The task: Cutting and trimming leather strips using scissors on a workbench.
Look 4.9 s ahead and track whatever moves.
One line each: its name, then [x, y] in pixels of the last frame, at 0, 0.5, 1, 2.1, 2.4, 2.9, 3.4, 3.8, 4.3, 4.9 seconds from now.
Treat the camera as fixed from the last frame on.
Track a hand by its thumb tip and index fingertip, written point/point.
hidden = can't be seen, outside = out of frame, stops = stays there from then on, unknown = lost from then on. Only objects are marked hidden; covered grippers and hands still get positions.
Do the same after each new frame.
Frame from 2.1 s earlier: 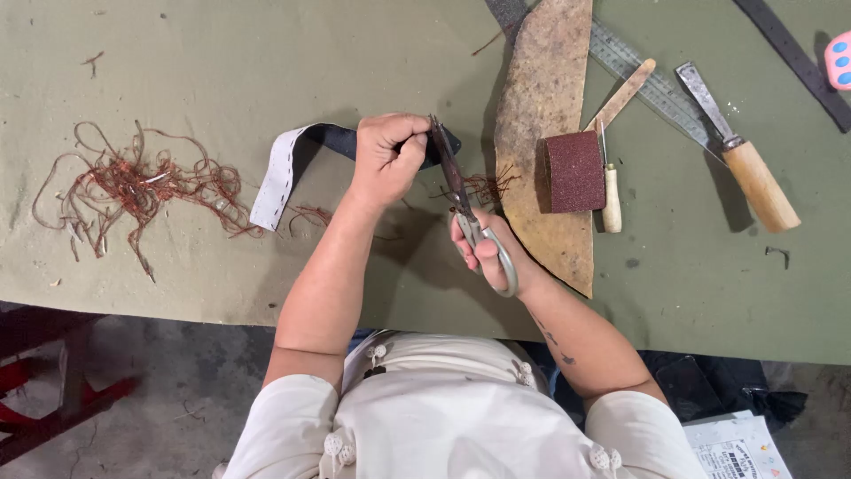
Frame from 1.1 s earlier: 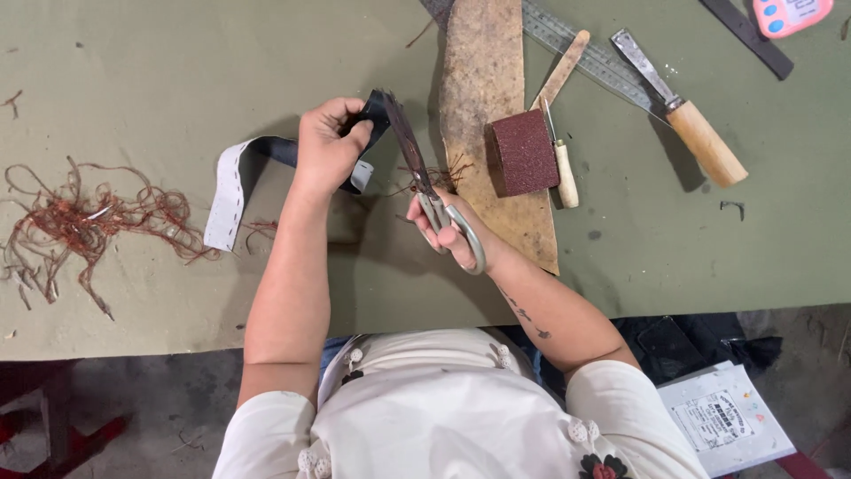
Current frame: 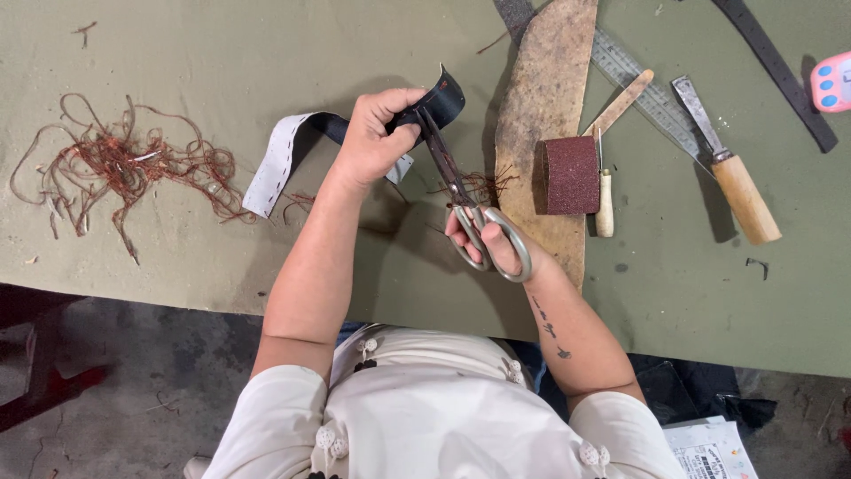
large metal scissors: [461, 197] [533, 164] [557, 152] [567, 151] [576, 150] [564, 148] [560, 141] [557, 130] [564, 137] [568, 139]
black leather strip with white backing: [343, 130] [356, 136] [401, 158] [404, 159] [397, 154] [399, 159] [401, 162] [402, 162] [397, 156] [399, 167]
left hand: [411, 131]/[441, 104] [437, 132]/[456, 120] [483, 179]/[490, 176] [486, 172]/[500, 173] [479, 155]/[491, 152] [482, 149]/[493, 145] [488, 153]/[497, 151] [491, 149]/[495, 147] [470, 130]/[471, 136] [483, 154]/[487, 146]
right hand: [495, 231]/[449, 238] [497, 200]/[486, 190] [496, 177]/[511, 165] [506, 171]/[518, 161] [517, 169]/[528, 159] [500, 167]/[518, 154] [509, 146]/[526, 138] [503, 140]/[523, 132] [505, 156]/[520, 148] [506, 156]/[531, 147]

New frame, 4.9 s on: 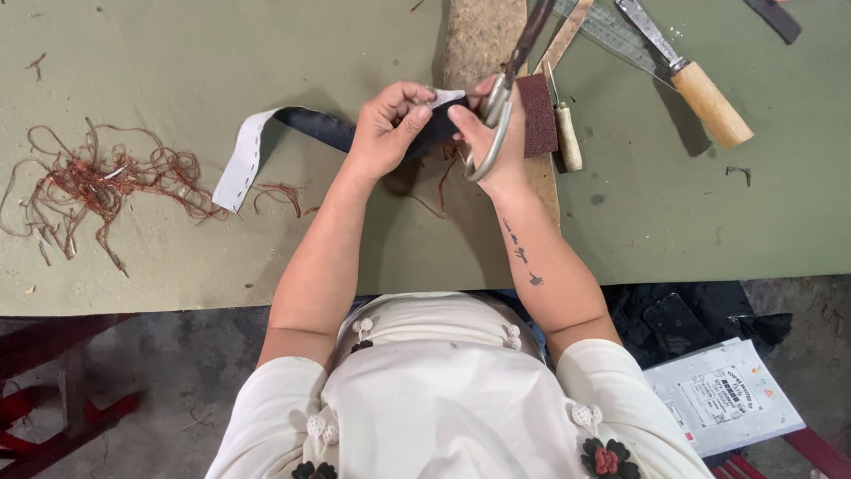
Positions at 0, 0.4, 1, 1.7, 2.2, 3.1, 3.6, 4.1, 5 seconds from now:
large metal scissors: [507, 77] [524, 71] [388, 160] [389, 158] [396, 156] [384, 159] [385, 156] [391, 151] [500, 99]
black leather strip with white backing: [348, 138] [368, 95] [302, 84] [315, 93] [333, 106] [307, 91] [298, 81] [310, 83] [392, 126]
left hand: [427, 109]/[431, 101] [371, 87]/[370, 95] [317, 84]/[310, 78] [339, 87]/[348, 77] [359, 100]/[365, 104] [318, 82]/[307, 77] [320, 69]/[306, 67] [336, 77]/[321, 66] [425, 130]/[424, 112]
right hand: [450, 107]/[475, 94] [471, 100]/[485, 86] [413, 202]/[377, 195] [419, 195]/[387, 196] [415, 196]/[398, 201] [426, 193]/[384, 205] [430, 189]/[386, 202] [434, 189]/[388, 197] [439, 127]/[458, 107]

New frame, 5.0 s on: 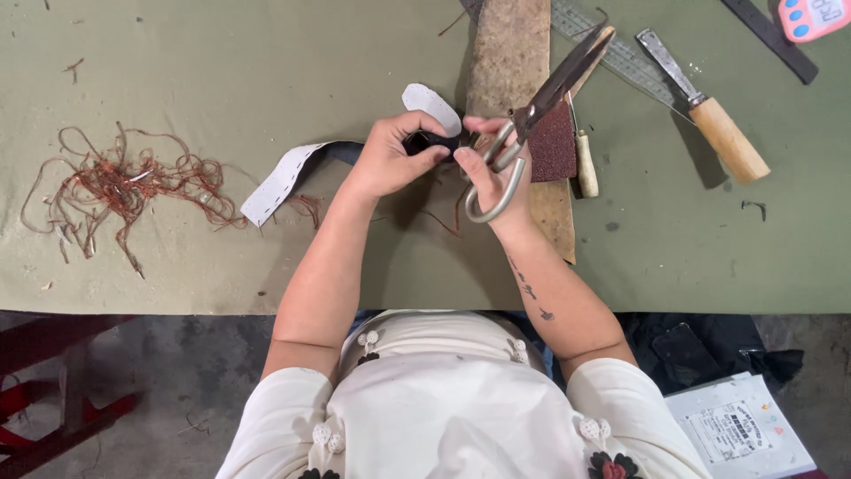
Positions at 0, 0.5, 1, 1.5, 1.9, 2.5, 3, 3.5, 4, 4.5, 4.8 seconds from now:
large metal scissors: [524, 122] [529, 116] [544, 105] [411, 178] [412, 177] [424, 177] [423, 180] [420, 172] [403, 182] [410, 177] [411, 176]
black leather strip with white backing: [415, 142] [416, 150] [377, 99] [359, 103] [357, 102] [370, 124] [370, 127] [357, 112] [339, 110] [352, 98] [348, 96]
left hand: [446, 148]/[448, 131] [447, 162]/[450, 141] [379, 105]/[382, 108] [364, 107]/[374, 101] [358, 105]/[368, 90] [384, 122]/[391, 126] [384, 125]/[391, 130] [349, 122]/[350, 118] [334, 115]/[330, 113] [344, 110]/[334, 104] [363, 104]/[351, 90]
right hand: [462, 146]/[481, 128] [475, 134]/[494, 122] [494, 129]/[502, 122] [449, 217]/[401, 217] [454, 216]/[404, 216] [445, 218]/[422, 216] [442, 219]/[422, 220] [458, 229]/[414, 214] [445, 220]/[406, 230] [457, 217]/[408, 227] [451, 217]/[408, 223]

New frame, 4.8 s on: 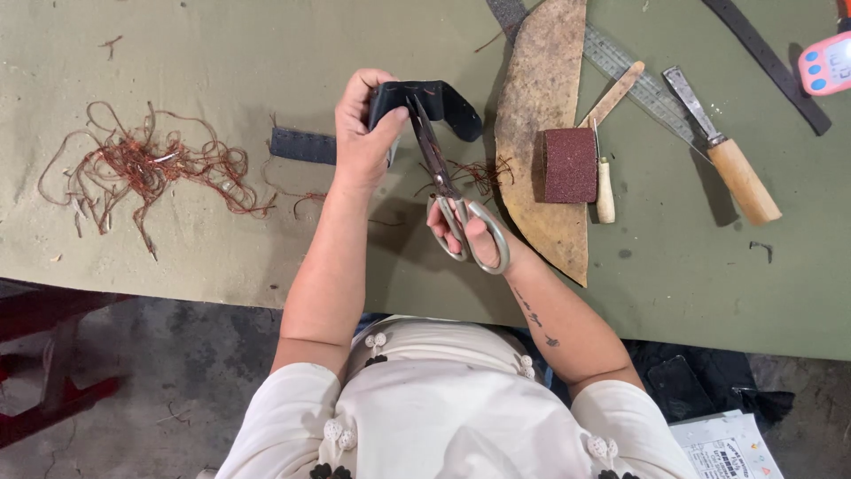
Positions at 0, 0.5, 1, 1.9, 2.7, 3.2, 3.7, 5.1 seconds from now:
large metal scissors: [443, 182] [451, 179] [542, 162] [553, 144] [500, 141] [594, 127] [452, 184] [452, 187]
black leather strip with white backing: [391, 98] [399, 103] [427, 125] [471, 167] [468, 163] [483, 141] [400, 84] [429, 121]
left hand: [404, 108]/[395, 93] [412, 107]/[413, 98] [444, 128]/[452, 115] [492, 164]/[493, 155] [478, 173]/[481, 146] [461, 146]/[461, 147] [390, 87]/[390, 73] [414, 122]/[437, 120]
right hand: [483, 226]/[432, 229] [488, 227]/[437, 221] [486, 177]/[493, 168] [497, 156]/[515, 145] [478, 168]/[497, 147] [553, 134]/[572, 125] [475, 231]/[430, 213] [481, 232]/[450, 230]

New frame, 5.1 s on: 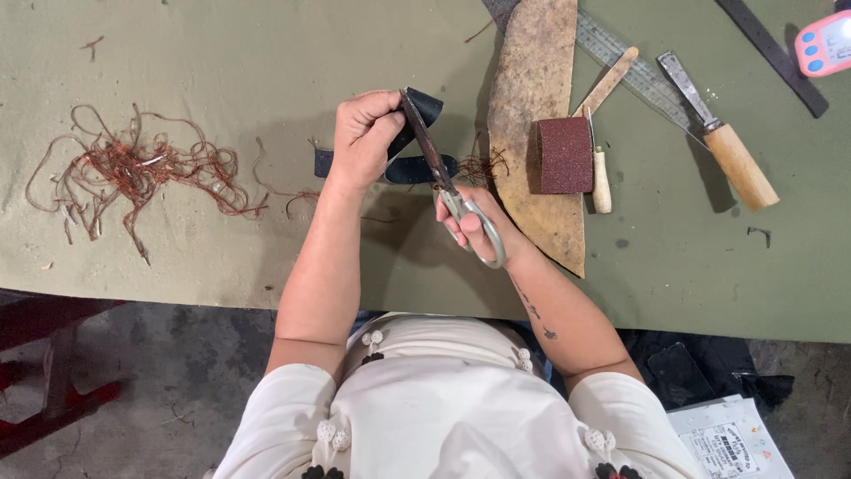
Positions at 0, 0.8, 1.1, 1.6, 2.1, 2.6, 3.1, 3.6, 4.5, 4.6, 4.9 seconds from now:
large metal scissors: [443, 180] [439, 183] [439, 184] [449, 178] [430, 183] [426, 177] [432, 173] [489, 141] [560, 134] stops
black leather strip with white backing: [418, 112] [415, 113] [418, 113] [452, 137] [371, 111] [382, 93] [388, 95] [404, 98] [454, 143] stops
left hand: [403, 114]/[426, 111] [407, 120]/[408, 135] [407, 119]/[402, 137] [437, 137]/[438, 160] [353, 91]/[370, 83] [369, 87]/[360, 66] [374, 93]/[368, 75] [393, 97]/[389, 81] [458, 145]/[464, 127] [458, 144]/[465, 127] [458, 139]/[461, 118]
right hand: [473, 224]/[443, 223] [465, 225]/[430, 223] [462, 221]/[431, 223] [470, 219]/[432, 210] [459, 235]/[418, 221] [466, 216]/[417, 222] [470, 210]/[422, 217] [516, 189]/[455, 182] [490, 148]/[510, 140] stops

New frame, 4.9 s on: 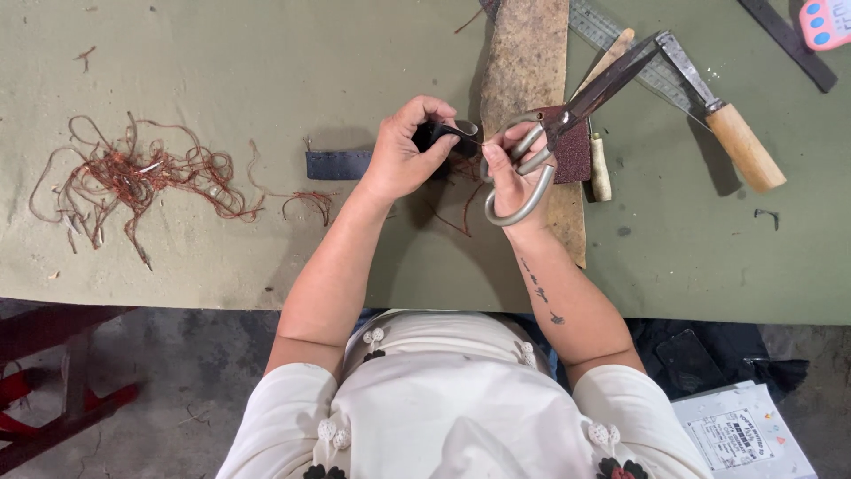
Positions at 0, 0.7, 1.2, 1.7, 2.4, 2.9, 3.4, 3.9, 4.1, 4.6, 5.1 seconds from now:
large metal scissors: [558, 124] [592, 136] [496, 138] [586, 123] [440, 173] [428, 181] stops
black leather strip with white backing: [447, 136] [420, 112] [449, 156] [468, 143] [366, 64] [385, 97] [392, 98] [397, 100] [398, 97] [404, 109] [405, 107]
left hand: [450, 136]/[450, 114] [426, 109]/[419, 101] [467, 141]/[467, 134] [438, 144]/[441, 135] [345, 92]/[361, 77] [363, 102]/[386, 89] [371, 105]/[397, 94] [381, 115]/[405, 98] [377, 114]/[395, 72] [390, 117]/[426, 101] [385, 116]/[413, 107]
right hand: [487, 141]/[506, 137] [513, 144]/[528, 142] [455, 165]/[478, 150] [531, 121]/[558, 117] [465, 216]/[423, 197] [446, 204]/[428, 219] [446, 198]/[429, 219] [444, 201]/[425, 214] [444, 211]/[423, 216] [447, 212]/[432, 215] [432, 207]/[423, 213]

